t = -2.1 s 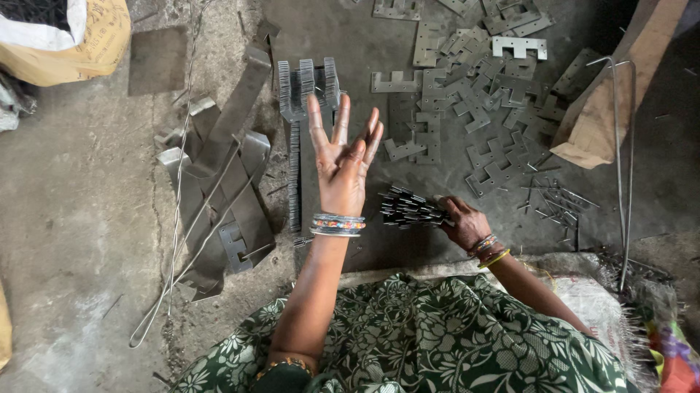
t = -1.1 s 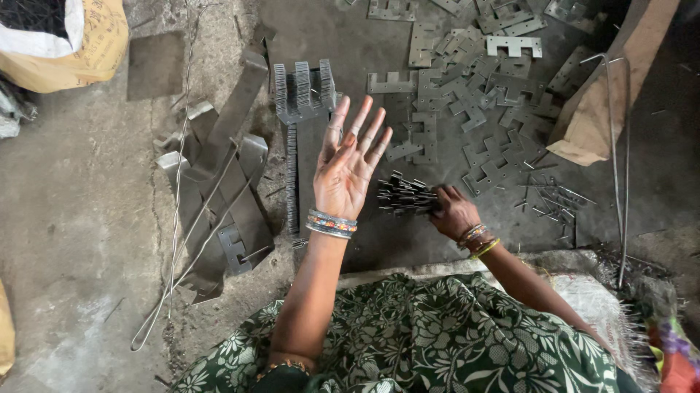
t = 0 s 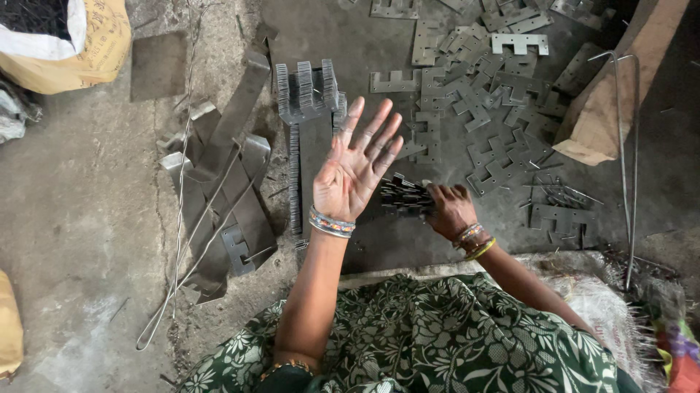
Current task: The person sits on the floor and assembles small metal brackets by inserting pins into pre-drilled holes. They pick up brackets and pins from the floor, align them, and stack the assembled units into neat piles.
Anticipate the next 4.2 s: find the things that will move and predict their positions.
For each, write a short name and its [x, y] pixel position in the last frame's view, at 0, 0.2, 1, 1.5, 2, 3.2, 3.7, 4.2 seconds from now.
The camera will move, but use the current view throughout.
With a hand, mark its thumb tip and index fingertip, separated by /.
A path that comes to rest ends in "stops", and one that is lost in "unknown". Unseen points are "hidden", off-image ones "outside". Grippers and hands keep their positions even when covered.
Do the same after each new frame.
stack of E-shaped metal plates: [407, 195] [407, 195] [421, 205] [426, 206] [425, 203] [433, 200] stops
left hand: [336, 137]/[363, 97] [329, 138]/[364, 108] [389, 175]/[405, 165] [387, 175]/[407, 165] [387, 175]/[404, 164] [428, 191]/[422, 187] [417, 184]/[417, 182] [427, 199]/[423, 192]
right hand: [422, 215]/[427, 182] [421, 213]/[424, 180] [433, 223]/[448, 179] [433, 227]/[459, 179] [433, 231]/[455, 181] [441, 224]/[458, 181] [441, 222]/[451, 195] [442, 227]/[453, 201]

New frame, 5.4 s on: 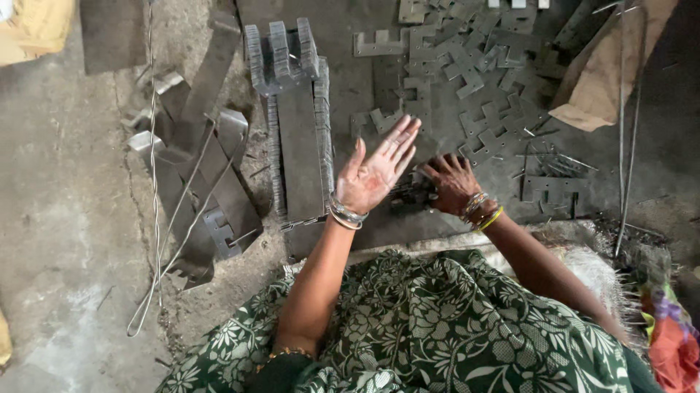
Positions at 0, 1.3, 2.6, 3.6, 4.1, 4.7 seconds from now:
stack of E-shaped metal plates: [413, 188] [408, 176] [289, 104] stops
left hand: [357, 139]/[407, 121] [344, 142]/[366, 113] [321, 150]/[336, 128] [487, 141]/[516, 112] [479, 141]/[501, 109] [481, 146]/[492, 103]
right hand: [428, 202]/[419, 167] [420, 198]/[431, 170] [388, 143]/[393, 106] [503, 163]/[564, 129] [502, 162]/[563, 126] [502, 163]/[552, 120]

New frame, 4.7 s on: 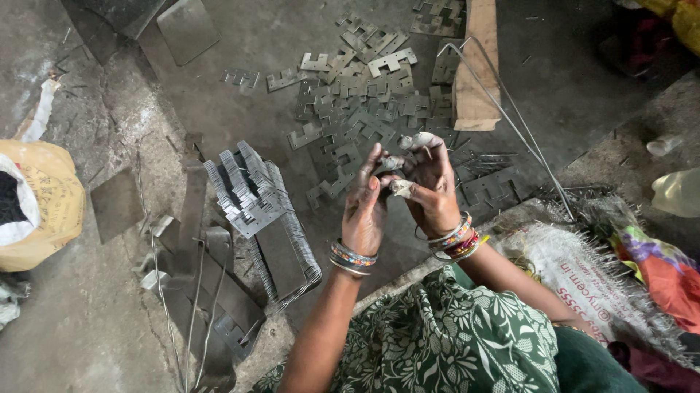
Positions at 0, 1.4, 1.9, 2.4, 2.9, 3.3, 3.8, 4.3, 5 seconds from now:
left hand: [374, 181]/[377, 147] [385, 195]/[359, 141] [371, 201]/[373, 162] [366, 195]/[384, 155] [363, 191]/[387, 155] [361, 191]/[386, 156] [361, 195]/[384, 160] [363, 195]/[375, 156] [369, 194]/[357, 154]
right hand: [396, 186]/[415, 144] [393, 204]/[406, 148] [391, 206]/[395, 151] [390, 198]/[399, 152] [392, 194]/[402, 151] [390, 191]/[397, 152] [395, 196]/[398, 149] [394, 192]/[403, 153] [391, 197]/[412, 156]

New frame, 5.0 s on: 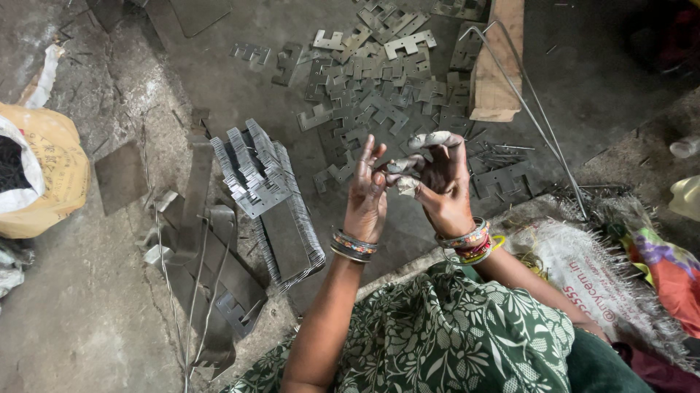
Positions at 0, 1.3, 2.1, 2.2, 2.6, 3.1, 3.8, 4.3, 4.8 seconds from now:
E-shaped metal plate: [503, 179] [503, 179] [503, 179] [495, 181] [488, 171] [377, 209] hidden hidden hidden
E-shaped metal plate: hidden [425, 169] [425, 169] [425, 169] [425, 169] [424, 174] [374, 201] hidden hidden
E-shaped metal plate: hidden hidden hidden hidden hidden hidden [448, 139] [413, 183] [373, 219]
left hand: [382, 180]/[370, 138] [322, 177]/[364, 150] [386, 230]/[378, 195] [381, 221]/[377, 190] [396, 210]/[382, 189] [365, 202]/[386, 196] [355, 195]/[377, 188] [349, 212]/[363, 207] [345, 208]/[380, 204]
right hand: [404, 184]/[429, 143] [474, 166]/[503, 139] [515, 188]/[500, 172] [517, 185]/[498, 165] [509, 185]/[491, 180] [429, 178]/[417, 165] [423, 179]/[429, 161] [418, 177]/[410, 170] [416, 164]/[407, 133]

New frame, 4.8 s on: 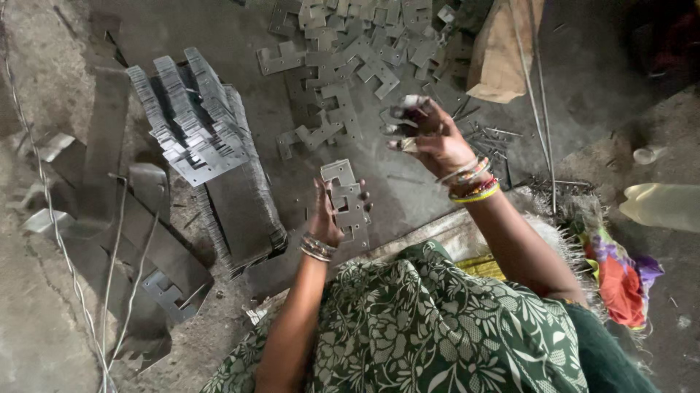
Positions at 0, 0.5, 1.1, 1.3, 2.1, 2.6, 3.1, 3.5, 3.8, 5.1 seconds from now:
handful of E-shaped metal plates: [345, 200] [342, 205] [332, 205] [336, 204] [336, 196] [337, 204] [343, 201] [340, 204] [345, 196] [328, 205]
left hand: [314, 180]/[352, 176] [316, 181]/[344, 175] [336, 194]/[335, 189] [319, 181]/[337, 181] [320, 182]/[327, 173] [323, 188]/[338, 181] [300, 192]/[331, 176] [299, 190]/[339, 176] [298, 188]/[328, 175] [287, 199]/[319, 182]
right hand: [413, 143]/[407, 103] [426, 128]/[435, 87] [416, 111]/[404, 99] [390, 144]/[372, 131] [374, 152]/[345, 136] [361, 138]/[354, 112] [340, 179]/[336, 159] [382, 125]/[374, 100] [376, 144]/[376, 109] [335, 133]/[335, 99]

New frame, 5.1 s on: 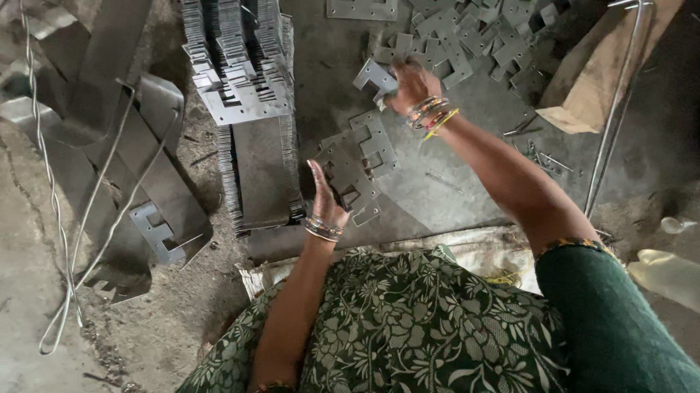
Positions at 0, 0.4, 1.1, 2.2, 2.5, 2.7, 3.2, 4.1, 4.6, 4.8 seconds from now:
handful of E-shaped metal plates: [348, 181] [345, 178] [348, 184] [361, 178] [361, 178] [360, 182] [360, 182] [357, 184] [357, 176] [363, 174]
E-shaped metal plate: [377, 80] [375, 127] hidden hidden hidden hidden hidden hidden hidden hidden
left hand: [308, 163]/[343, 153] [306, 167]/[316, 158] [301, 169]/[330, 156] [322, 156]/[370, 159] [323, 156]/[325, 143] [340, 166]/[358, 166] [357, 179]/[362, 174] [347, 171]/[365, 162] [333, 159]/[358, 154] [327, 155]/[351, 148]
right hand: [378, 106]/[390, 68] [381, 140]/[386, 106] [399, 79]/[402, 50] [421, 101]/[419, 88] [493, 68]/[500, 28] [506, 44]/[515, 2] [501, 47]/outside [414, 19]/outside [398, 105]/[408, 93] [408, 143]/[423, 113]

